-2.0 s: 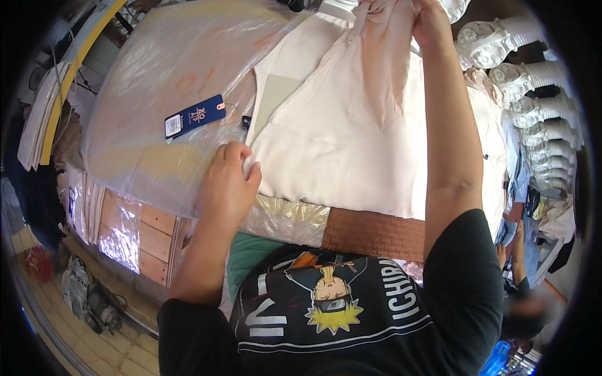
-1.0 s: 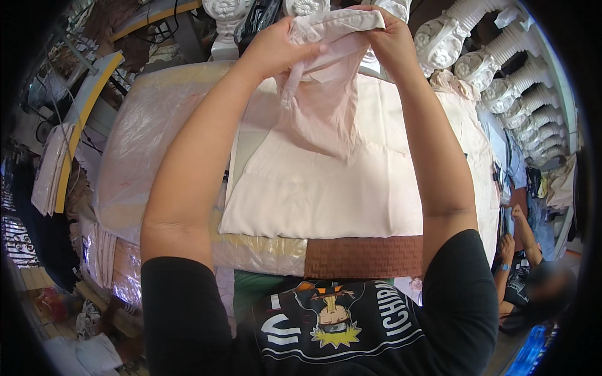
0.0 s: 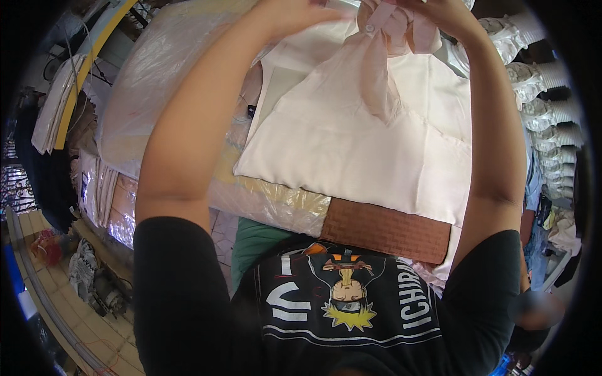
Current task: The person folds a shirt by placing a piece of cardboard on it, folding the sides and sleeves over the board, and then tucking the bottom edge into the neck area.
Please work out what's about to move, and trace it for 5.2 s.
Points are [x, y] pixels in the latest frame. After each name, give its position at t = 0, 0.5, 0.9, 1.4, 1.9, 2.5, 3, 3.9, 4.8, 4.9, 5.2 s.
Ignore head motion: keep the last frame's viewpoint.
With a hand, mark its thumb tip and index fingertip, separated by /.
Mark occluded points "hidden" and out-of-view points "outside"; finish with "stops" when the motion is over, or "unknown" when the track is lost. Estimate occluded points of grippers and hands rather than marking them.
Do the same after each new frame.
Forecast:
pale pink long-sleeved shirt: [362, 122] [366, 120] [364, 119] [366, 120] [388, 133] [390, 133] [390, 132] [390, 135] [368, 135] [368, 135] [390, 137]
left hand: [344, 20]/[334, 2] [310, 103]/[302, 72] [300, 87]/[296, 75] [295, 85]/[293, 76] [287, 106]/[291, 98] [342, 93]/[332, 88] [343, 101]/[330, 92] [388, 124]/[389, 99] [235, 172]/[228, 165] [234, 171]/[228, 165] [227, 157]/[223, 146]
right hand: outside outside outside outside [456, 179]/[462, 158] [427, 149]/[429, 146] [453, 147]/[445, 144] [427, 145]/[438, 124] [298, 211]/[295, 164] [298, 212]/[295, 164] unknown

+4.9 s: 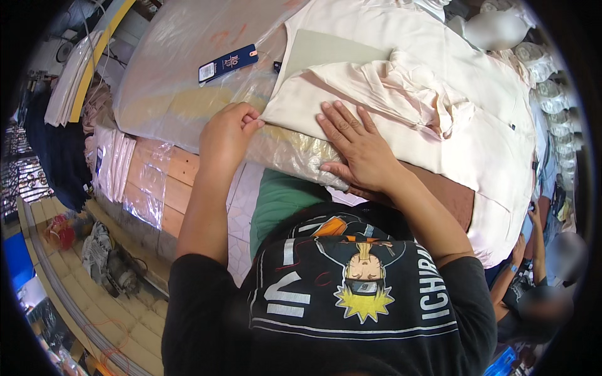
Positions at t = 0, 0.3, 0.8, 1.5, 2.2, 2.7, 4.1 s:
pale pink long-sleeved shirt: [393, 89] [414, 91] [448, 96] [414, 106] [415, 104] [408, 94] [456, 148]
left hand: [259, 124]/[253, 119] [253, 109]/[249, 100] [310, 17]/[303, 11] outside outside outside [348, 127]/[353, 116]

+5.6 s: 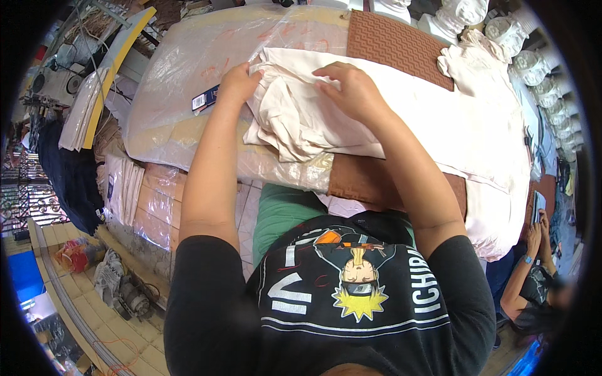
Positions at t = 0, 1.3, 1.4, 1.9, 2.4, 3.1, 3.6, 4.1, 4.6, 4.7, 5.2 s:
pale pink long-sleeved shirt: [367, 118] [404, 178] [413, 177] [395, 147] [387, 142] [373, 120] [372, 111] [366, 108] [369, 111] [371, 108] [380, 112]
left hand: [263, 74]/[248, 68] [341, 82]/[335, 77] [340, 106]/[325, 94] [306, 240]/[307, 225] [312, 248]/[306, 242] [255, 70]/[246, 71] [267, 52]/[264, 51] [276, 51]/[272, 42] [310, 92]/[324, 85] [296, 100]/[326, 115] [324, 76]/[325, 80]
right hand: [322, 85]/[321, 75] [403, 105]/[341, 91] [397, 120]/[358, 114] [403, 233]/[408, 234] [376, 261]/[381, 255] [349, 224]/[340, 214] [360, 209]/[351, 194] [352, 230]/[332, 219] [357, 206]/[354, 196] [363, 177]/[355, 164] [435, 44]/[434, 45]

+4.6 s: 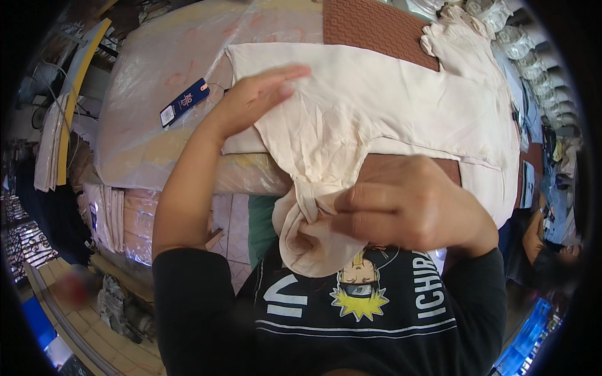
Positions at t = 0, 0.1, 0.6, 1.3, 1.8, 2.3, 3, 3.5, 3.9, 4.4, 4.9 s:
pale pink long-sleeved shirt: [357, 103] [360, 101] [368, 102] [368, 103] [386, 105] [370, 99] [345, 100] [364, 101] [408, 112] [417, 113] [434, 117]
left hand: [292, 91]/[305, 79] [278, 104]/[311, 113] [304, 68]/[305, 72] [360, 120]/[362, 105] [353, 132]/[354, 119] [379, 116]/[370, 81] [238, 47]/[233, 45] [267, 49]/[258, 34] [393, 85]/[377, 52] [385, 119]/[390, 88] [396, 116]/[393, 79]
right hand: [364, 224]/[360, 215] [367, 192]/[359, 180] [427, 27]/[425, 28] [426, 63]/[422, 70] [461, 116]/[459, 112] [391, 111]/[392, 82] [384, 103]/[381, 76] [430, 94]/[432, 69] [497, 115]/[502, 97] [445, 103]/[452, 84] [506, 123]/[508, 123]

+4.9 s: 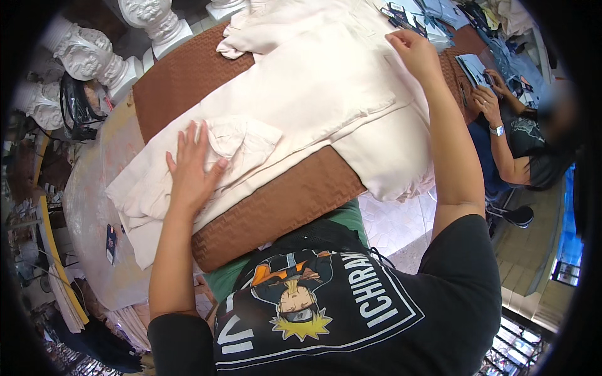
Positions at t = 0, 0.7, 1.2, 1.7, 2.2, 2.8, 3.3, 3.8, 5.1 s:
pale pink long-sleeved shirt: [268, 122] [268, 136] [248, 147] [226, 151] [225, 150] [232, 143] [236, 144] [221, 157] [224, 155]
left hand: [227, 157]/[205, 125] [319, 141]/[303, 102] [233, 57]/[273, 66] [256, 86]/[256, 77] [247, 94]/[243, 82] [283, 70]/[292, 62] [277, 65]/[281, 60] [249, 143]/[256, 121] [286, 146]/[277, 120]
right hand: [384, 40]/[392, 37] [375, 67]/[379, 63] [332, 70]/[318, 40] [332, 90]/[327, 66] [319, 76]/[309, 71] [312, 78]/[305, 76] [324, 93]/[326, 91] [341, 126]/[335, 111] [333, 104]/[340, 94]

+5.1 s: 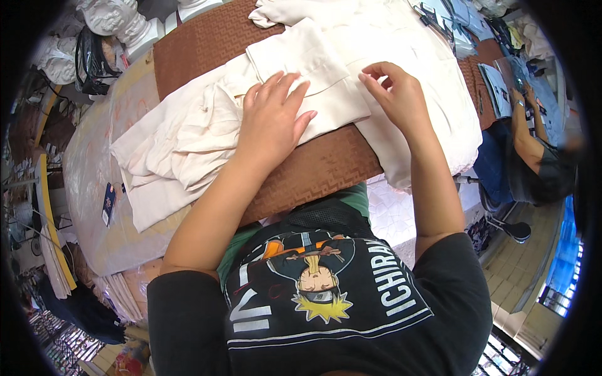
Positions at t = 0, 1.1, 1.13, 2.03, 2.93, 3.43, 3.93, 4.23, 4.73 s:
pale pink long-sleeved shirt: [245, 118] [251, 106] [251, 107] [240, 114] [251, 115] [236, 120] [235, 119] [245, 118] [261, 106]
left hand: [309, 116]/[304, 89] [302, 46]/[313, 42] [300, 45]/[311, 41] [260, 54]/[275, 46] [298, 20]/[302, 16] [306, 140]/[304, 125] [320, 136]/[320, 124] [324, 129]/[325, 122] [276, 127]/[280, 116]
right hand: [361, 83]/[368, 76] [326, 69]/[334, 54] [320, 65]/[328, 50] [324, 102]/[327, 101] [353, 101]/[355, 99] [357, 98]/[358, 97] [334, 64]/[351, 66] [353, 62]/[362, 65] [456, 63]/[455, 62]

